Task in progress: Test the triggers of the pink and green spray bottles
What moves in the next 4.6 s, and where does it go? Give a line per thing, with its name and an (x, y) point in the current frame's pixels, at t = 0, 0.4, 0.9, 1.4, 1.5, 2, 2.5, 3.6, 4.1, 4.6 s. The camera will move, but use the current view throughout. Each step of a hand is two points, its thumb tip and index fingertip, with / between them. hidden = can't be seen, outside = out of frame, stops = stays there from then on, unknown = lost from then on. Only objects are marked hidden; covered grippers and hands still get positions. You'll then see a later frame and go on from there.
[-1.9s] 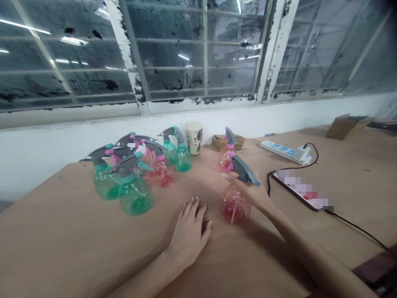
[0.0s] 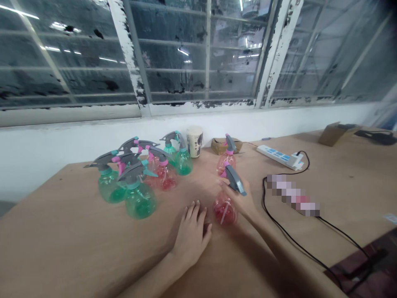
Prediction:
pink spray bottle: (226, 201) (226, 202) (224, 201) (207, 169) (204, 165) (207, 159) stops
green spray bottle: (140, 195) (140, 195) (140, 195) (140, 195) (140, 195) (138, 197) (155, 202) (204, 187) stops
left hand: (208, 225)/(206, 211) (208, 225)/(206, 211) (208, 226)/(206, 212) (203, 228)/(205, 214) (191, 227)/(194, 217) (138, 208)/(122, 198) (166, 216)/(149, 197) (207, 225)/(210, 226) stops
right hand: (218, 182)/(220, 172) (219, 182)/(220, 172) (217, 179)/(220, 168) (197, 153)/(203, 148) (196, 152)/(203, 146) (205, 176)/(216, 162) (157, 197)/(177, 163) (190, 172)/(189, 168) (190, 173)/(189, 167) (192, 170)/(190, 164)

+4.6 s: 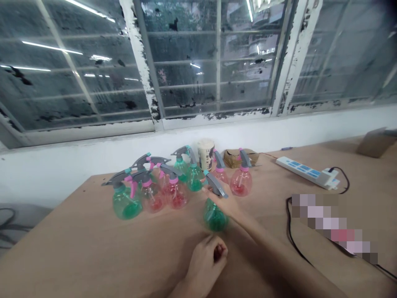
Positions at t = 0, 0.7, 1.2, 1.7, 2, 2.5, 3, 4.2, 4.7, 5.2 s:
left hand: (221, 254)/(225, 259) (222, 255)/(225, 259) (223, 255)/(226, 259) (223, 255)/(226, 260) (223, 255)/(226, 259) (222, 255)/(226, 259) (223, 256)/(226, 259) (197, 232)/(197, 219) (198, 230)/(197, 220) (209, 243)/(200, 216)
right hand: (205, 190)/(202, 183) (205, 191)/(203, 183) (205, 189)/(205, 185) (206, 189)/(204, 181) (205, 189)/(204, 181) (203, 190)/(205, 190) (202, 192)/(202, 186) (202, 192)/(206, 193) (202, 193)/(202, 186) (203, 193)/(201, 186)

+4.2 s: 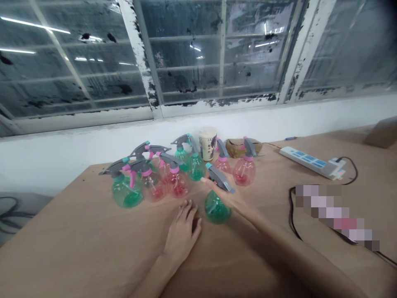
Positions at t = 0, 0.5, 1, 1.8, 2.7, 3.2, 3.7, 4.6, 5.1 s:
green spray bottle: (218, 199) (217, 199) (217, 199) (218, 201) (217, 200) (217, 202) (216, 200) (266, 205) (268, 174)
left hand: (198, 220)/(198, 208) (199, 219)/(198, 209) (210, 230)/(201, 205) stops
right hand: (204, 181)/(208, 183) (204, 183)/(203, 175) (204, 182)/(202, 175) (203, 181)/(208, 184) (204, 182)/(204, 175) (204, 181)/(207, 184) (203, 182)/(203, 173) (257, 183)/(254, 177) (266, 153)/(266, 152)

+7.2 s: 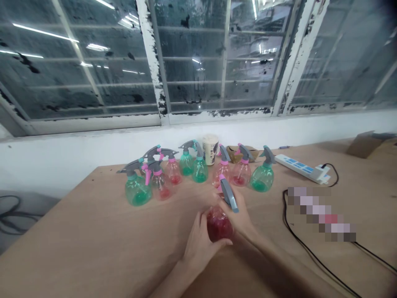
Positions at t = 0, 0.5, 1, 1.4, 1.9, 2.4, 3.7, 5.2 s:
pink spray bottle: (220, 215) (221, 211) (221, 210) (216, 208) (210, 196) (211, 196) (213, 197) (215, 197)
right hand: (216, 195)/(216, 187) (215, 194)/(213, 186) (214, 191)/(216, 194) (209, 190)/(208, 187) (203, 178)/(201, 172) (204, 180)/(202, 176) stops

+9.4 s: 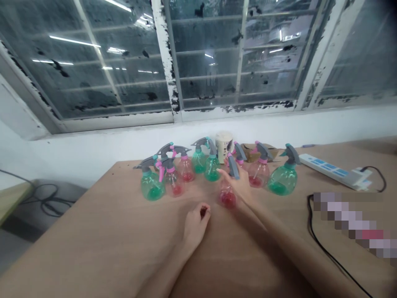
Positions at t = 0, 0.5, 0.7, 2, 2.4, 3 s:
pink spray bottle: (229, 188) (227, 184) (227, 184) (227, 184) (211, 183) (191, 182)
pink spray bottle: (173, 179) (168, 180) (170, 179) (268, 261) (281, 247) (259, 211)
left hand: (208, 209)/(210, 211) (176, 188)/(160, 187) (181, 187)/(163, 185) (219, 203)/(211, 192) unknown
right hand: (220, 170)/(224, 162) (223, 177)/(240, 155) (241, 206)/(255, 182) (251, 235)/(245, 220) (261, 220)/(258, 201) (246, 190)/(246, 180)

